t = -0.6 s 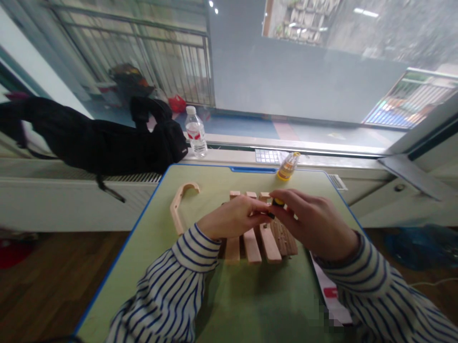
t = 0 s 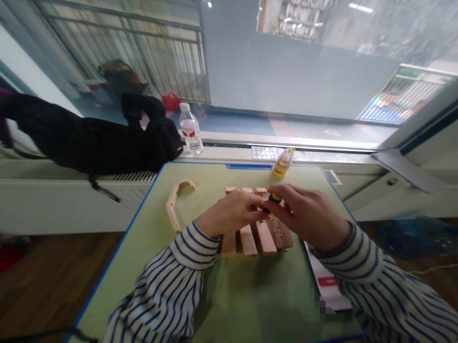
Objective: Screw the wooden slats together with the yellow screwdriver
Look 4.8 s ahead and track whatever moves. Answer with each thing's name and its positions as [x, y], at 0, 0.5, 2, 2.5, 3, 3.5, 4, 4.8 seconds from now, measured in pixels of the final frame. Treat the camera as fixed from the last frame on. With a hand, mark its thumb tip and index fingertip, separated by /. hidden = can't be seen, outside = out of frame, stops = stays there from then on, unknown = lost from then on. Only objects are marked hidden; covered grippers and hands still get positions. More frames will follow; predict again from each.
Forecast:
right hand: [269, 206]/[269, 195] [280, 206]/[269, 202] [273, 206]/[262, 194] [269, 205]/[265, 196] [267, 205]/[268, 195] [273, 208]/[265, 188] [270, 205]/[264, 197] [267, 206]/[267, 196]

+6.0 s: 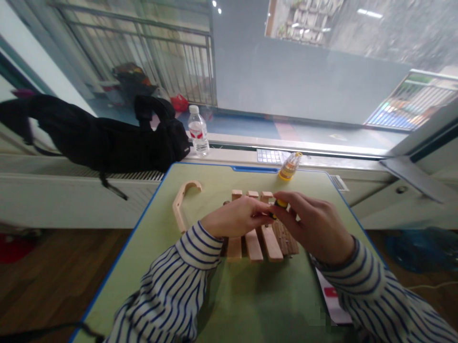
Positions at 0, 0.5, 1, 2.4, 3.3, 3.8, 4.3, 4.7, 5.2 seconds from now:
right hand: [275, 211]/[274, 200] [280, 215]/[275, 191] [278, 208]/[272, 199] [282, 207]/[265, 195] [278, 211]/[274, 198] [280, 211]/[267, 200] [276, 210]/[275, 198] [275, 212]/[274, 199] [277, 215]/[263, 199]

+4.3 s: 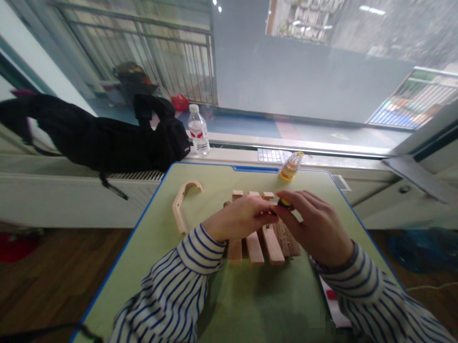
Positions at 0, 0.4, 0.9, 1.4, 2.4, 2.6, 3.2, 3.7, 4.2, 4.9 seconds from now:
right hand: [278, 212]/[277, 199] [277, 214]/[276, 201] [279, 218]/[265, 201] [276, 212]/[269, 200] [280, 217]/[272, 194] [282, 216]/[268, 200] [278, 213]/[275, 201] [277, 215]/[275, 202] [281, 216]/[266, 202] [277, 214]/[275, 201]

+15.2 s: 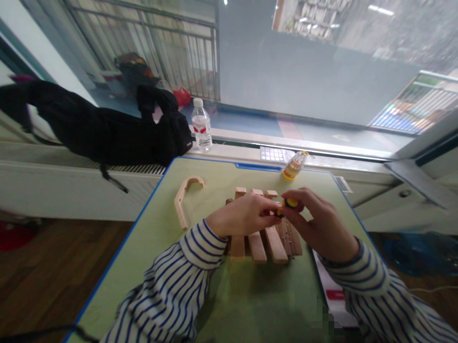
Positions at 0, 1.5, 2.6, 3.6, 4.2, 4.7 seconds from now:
right hand: [285, 212]/[283, 200] [284, 213]/[282, 199] [284, 215]/[281, 203] [284, 213]/[272, 200] [283, 212]/[282, 201] [281, 210]/[281, 200]

